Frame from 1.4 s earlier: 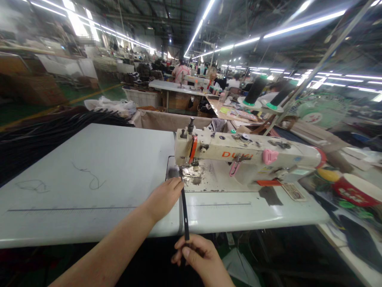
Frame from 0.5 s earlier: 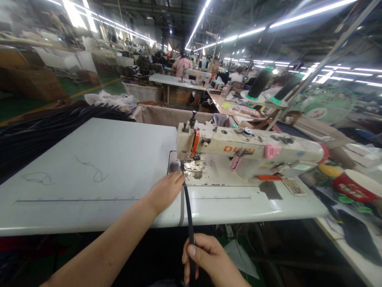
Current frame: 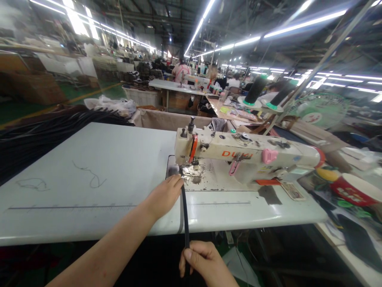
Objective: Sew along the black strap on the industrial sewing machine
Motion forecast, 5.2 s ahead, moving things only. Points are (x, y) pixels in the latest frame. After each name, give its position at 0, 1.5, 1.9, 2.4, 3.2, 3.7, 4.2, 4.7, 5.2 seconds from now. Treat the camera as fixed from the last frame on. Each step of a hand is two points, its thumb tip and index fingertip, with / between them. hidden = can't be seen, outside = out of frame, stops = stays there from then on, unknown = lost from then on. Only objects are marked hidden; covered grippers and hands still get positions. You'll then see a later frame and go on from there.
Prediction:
right hand: (183, 248)/(181, 273) (185, 271)/(178, 286) (183, 259)/(178, 280) (183, 254)/(177, 271) (181, 247)/(175, 257) (183, 250)/(176, 264) (184, 247)/(177, 263) (184, 245)/(177, 257) (184, 246)/(178, 257)

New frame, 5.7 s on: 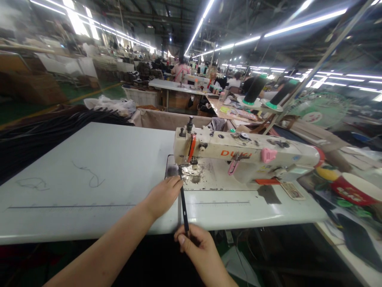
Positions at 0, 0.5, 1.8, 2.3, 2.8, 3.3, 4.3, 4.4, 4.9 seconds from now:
right hand: (177, 234)/(176, 238) (179, 236)/(174, 244) (179, 247)/(176, 259) (180, 237)/(174, 247) (181, 241)/(174, 255) (183, 240)/(176, 254) (184, 236)/(177, 238) (184, 237)/(177, 240) (178, 238)/(176, 244)

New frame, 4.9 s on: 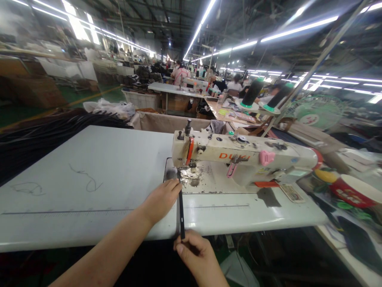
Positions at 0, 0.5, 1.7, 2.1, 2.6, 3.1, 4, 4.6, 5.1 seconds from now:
right hand: (176, 244)/(175, 250) (180, 237)/(174, 249) (181, 245)/(175, 260) (178, 253)/(176, 267) (177, 243)/(172, 253) (179, 246)/(172, 259) (180, 244)/(174, 259) (179, 253)/(177, 266) (176, 230)/(176, 237)

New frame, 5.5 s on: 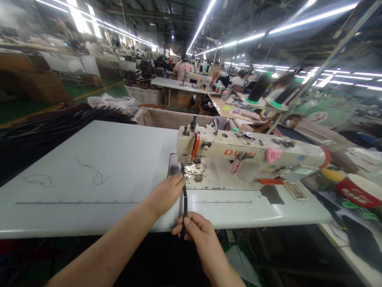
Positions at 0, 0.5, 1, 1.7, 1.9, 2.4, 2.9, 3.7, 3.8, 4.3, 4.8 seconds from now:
long narrow black strap: (186, 201) (186, 204) (186, 206) (186, 208) (185, 201) (185, 203) (186, 206) stops
right hand: (183, 212)/(177, 221) (185, 229)/(179, 243) (185, 231)/(180, 249) (180, 239)/(179, 245) (176, 230)/(176, 231) (182, 222)/(177, 228) (185, 230)/(179, 249) (183, 242)/(178, 261) (181, 245)/(179, 262) (180, 235)/(175, 250) (183, 239)/(176, 253)

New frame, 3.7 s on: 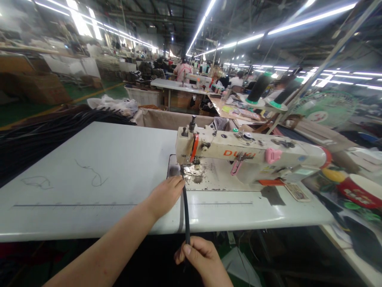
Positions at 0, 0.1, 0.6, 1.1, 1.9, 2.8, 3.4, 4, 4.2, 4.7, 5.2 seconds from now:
right hand: (183, 245)/(178, 264) (181, 248)/(178, 265) (180, 238)/(174, 252) (182, 242)/(175, 256) (184, 241)/(177, 257) (188, 224)/(178, 228) (187, 222)/(179, 242) (187, 227)/(180, 248) (187, 230)/(180, 253) (181, 233)/(176, 235) (182, 236)/(177, 249)

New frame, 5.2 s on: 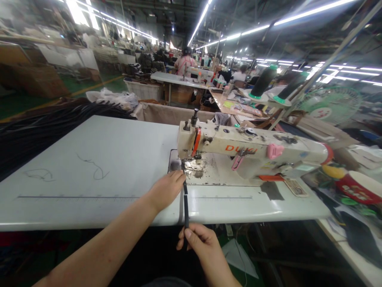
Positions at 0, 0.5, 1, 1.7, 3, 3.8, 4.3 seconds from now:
right hand: (184, 227)/(179, 239) (186, 226)/(180, 239) (185, 226)/(179, 240) (182, 226)/(175, 239) (183, 227)/(177, 240) (185, 228)/(177, 245) (184, 231)/(177, 249)

